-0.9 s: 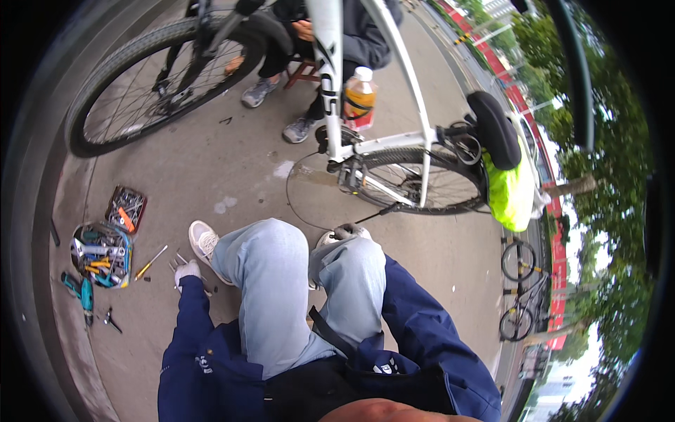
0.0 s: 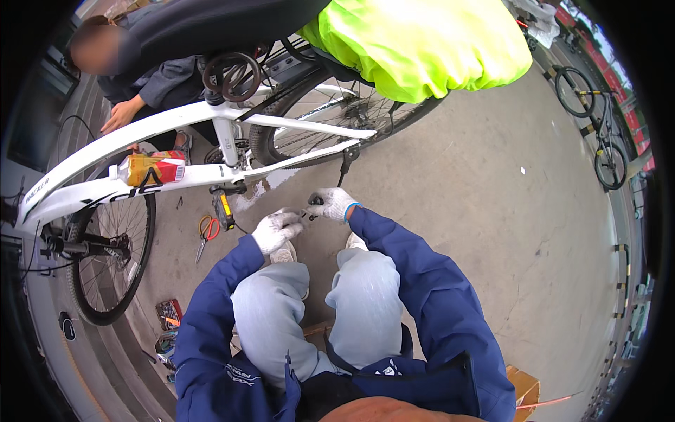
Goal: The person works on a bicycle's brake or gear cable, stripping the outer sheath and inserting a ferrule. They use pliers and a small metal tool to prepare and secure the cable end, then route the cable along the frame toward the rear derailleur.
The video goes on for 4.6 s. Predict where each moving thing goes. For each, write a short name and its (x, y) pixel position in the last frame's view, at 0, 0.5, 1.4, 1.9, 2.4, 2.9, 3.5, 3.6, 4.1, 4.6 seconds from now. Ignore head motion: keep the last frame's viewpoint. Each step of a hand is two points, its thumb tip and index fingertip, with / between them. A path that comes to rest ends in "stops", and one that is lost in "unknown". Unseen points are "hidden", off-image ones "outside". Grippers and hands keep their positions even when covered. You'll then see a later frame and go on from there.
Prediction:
black brake caliper with cable: (315, 200) (320, 189) (307, 185) (307, 188) (306, 189) (302, 191) (303, 193) (305, 193) (307, 194) (310, 196)
small metal hex key: (301, 215) (324, 212) (334, 190) (335, 159) (332, 156) (332, 156) (333, 158) (334, 156) (347, 154) (358, 146)
left hand: (298, 231)/(300, 225) (322, 205)/(322, 202) (308, 199)/(311, 199) (307, 201)/(310, 203) (306, 202)/(309, 203) (300, 203)/(303, 201) (301, 205)/(303, 202) (302, 205)/(304, 203) (305, 207)/(310, 209) (307, 211)/(310, 213)
right hand: (309, 212)/(314, 200) (336, 197)/(336, 193) (336, 186)/(335, 185) (330, 166)/(330, 172) (325, 162)/(324, 168) (327, 162)/(325, 168) (328, 163)/(326, 169) (327, 167)/(325, 170) (349, 174)/(353, 167) (370, 149)/(370, 145)

